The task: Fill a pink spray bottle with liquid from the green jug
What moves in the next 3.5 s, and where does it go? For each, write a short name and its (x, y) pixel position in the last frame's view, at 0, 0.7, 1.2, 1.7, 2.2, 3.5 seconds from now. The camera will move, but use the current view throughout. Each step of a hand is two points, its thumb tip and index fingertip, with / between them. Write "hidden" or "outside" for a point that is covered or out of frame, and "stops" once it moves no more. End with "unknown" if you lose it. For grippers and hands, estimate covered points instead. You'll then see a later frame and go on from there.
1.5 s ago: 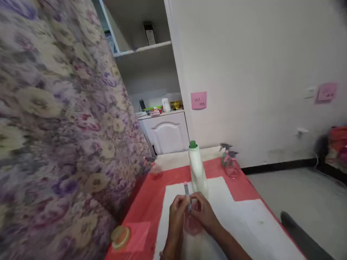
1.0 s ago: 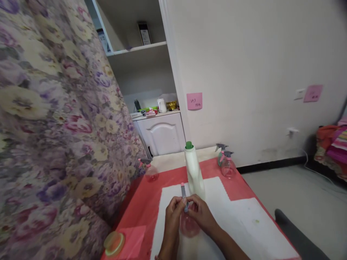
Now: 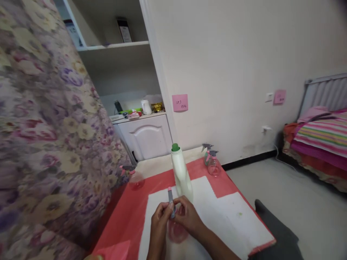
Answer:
left hand: (173, 204)/(173, 209) (174, 204)/(174, 208) (174, 204)/(174, 210) (174, 205)/(174, 212) (173, 206)/(173, 212) (170, 225)/(170, 218)
right hand: (170, 216)/(172, 207) (170, 217)/(172, 207) (170, 215)/(174, 210) (171, 217)/(173, 209) (174, 216)/(174, 211) (189, 221)/(184, 209)

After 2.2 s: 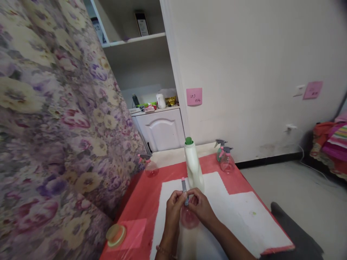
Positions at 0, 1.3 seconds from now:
left hand: (186, 193)/(186, 199) (182, 210)/(182, 204)
right hand: (186, 203)/(186, 198) (199, 209)/(195, 198)

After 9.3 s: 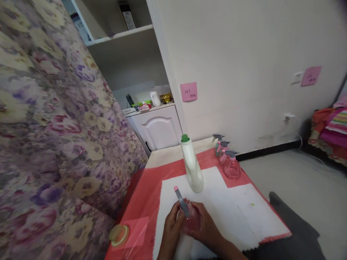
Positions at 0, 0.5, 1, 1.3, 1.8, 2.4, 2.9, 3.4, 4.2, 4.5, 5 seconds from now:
pink spray bottle: (190, 220) (191, 219) (190, 220) (189, 220) (189, 220) (189, 221) (190, 221) (190, 221) (178, 201) stops
grey and pink spray head with tube: (182, 201) (181, 200) (173, 195) (169, 194) (153, 201) (155, 196) (160, 202) (161, 208) stops
left hand: (185, 211)/(185, 201) (187, 209)/(183, 200) (181, 202)/(178, 196) (175, 204)/(172, 195) (165, 207)/(159, 197) (154, 206)/(154, 196) (155, 210)/(160, 202) (154, 218)/(158, 207) (154, 217)/(156, 207) stops
right hand: (187, 232)/(191, 205) (190, 231)/(193, 206) (189, 233)/(192, 206) (190, 233)/(192, 206) (190, 233)/(193, 206) (191, 232)/(193, 207) (190, 229)/(192, 208) (190, 227)/(192, 208) (177, 211)/(180, 190) (178, 212)/(182, 191) (194, 179)/(197, 173)

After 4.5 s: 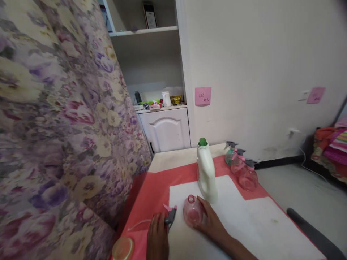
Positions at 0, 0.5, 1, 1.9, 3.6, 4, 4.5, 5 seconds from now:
pale green jug with green spout: (207, 173) (207, 173) (206, 173) (248, 201) (256, 203) (255, 203) (253, 201) (253, 201)
left hand: (164, 227)/(164, 215) (166, 230)/(166, 218) (190, 216)/(183, 204) (190, 216)/(185, 205) (192, 222)/(186, 205) stops
right hand: (195, 223)/(197, 199) (214, 186)/(215, 180) (204, 175)/(207, 177) (238, 185)/(238, 181) (235, 198)/(220, 183) (234, 196)/(219, 183) (229, 196)/(215, 184) (230, 192)/(215, 183)

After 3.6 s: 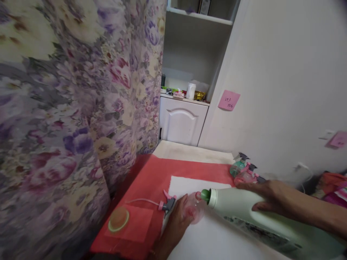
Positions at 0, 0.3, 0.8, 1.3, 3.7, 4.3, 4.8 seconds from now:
pale green jug with green spout: (268, 219) (268, 218) (268, 216) stops
right hand: (254, 206)/(238, 186) (254, 204)/(237, 186) (251, 201)/(235, 185) (251, 198)/(234, 184) stops

